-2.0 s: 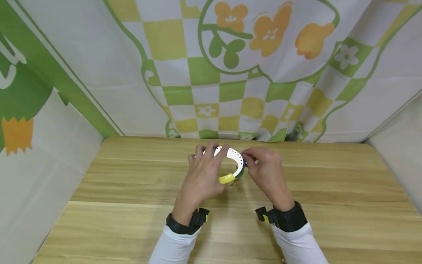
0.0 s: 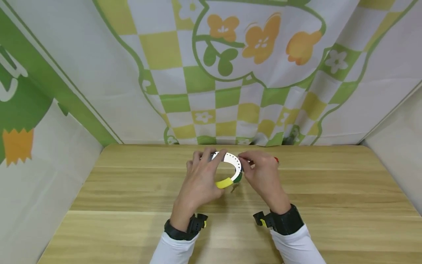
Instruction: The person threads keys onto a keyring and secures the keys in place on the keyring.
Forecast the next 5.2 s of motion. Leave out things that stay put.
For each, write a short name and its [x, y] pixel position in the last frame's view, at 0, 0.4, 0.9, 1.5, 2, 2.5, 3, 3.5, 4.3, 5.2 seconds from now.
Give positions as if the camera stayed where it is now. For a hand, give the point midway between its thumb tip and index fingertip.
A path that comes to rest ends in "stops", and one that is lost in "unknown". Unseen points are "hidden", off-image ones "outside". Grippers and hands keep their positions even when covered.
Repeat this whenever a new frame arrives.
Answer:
key with blue tag: hidden hidden [242, 170] [236, 170] [234, 170] [232, 170] [244, 168] [245, 170] [242, 168] [240, 167]

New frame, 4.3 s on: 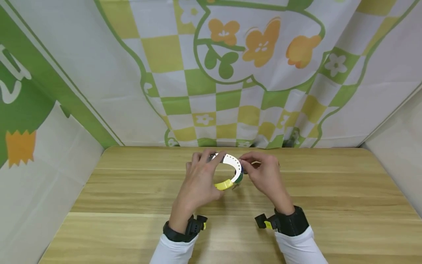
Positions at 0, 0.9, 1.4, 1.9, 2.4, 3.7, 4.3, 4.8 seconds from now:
key with blue tag: [243, 170] [240, 169] [241, 168] [239, 169] [232, 172] [242, 170] stops

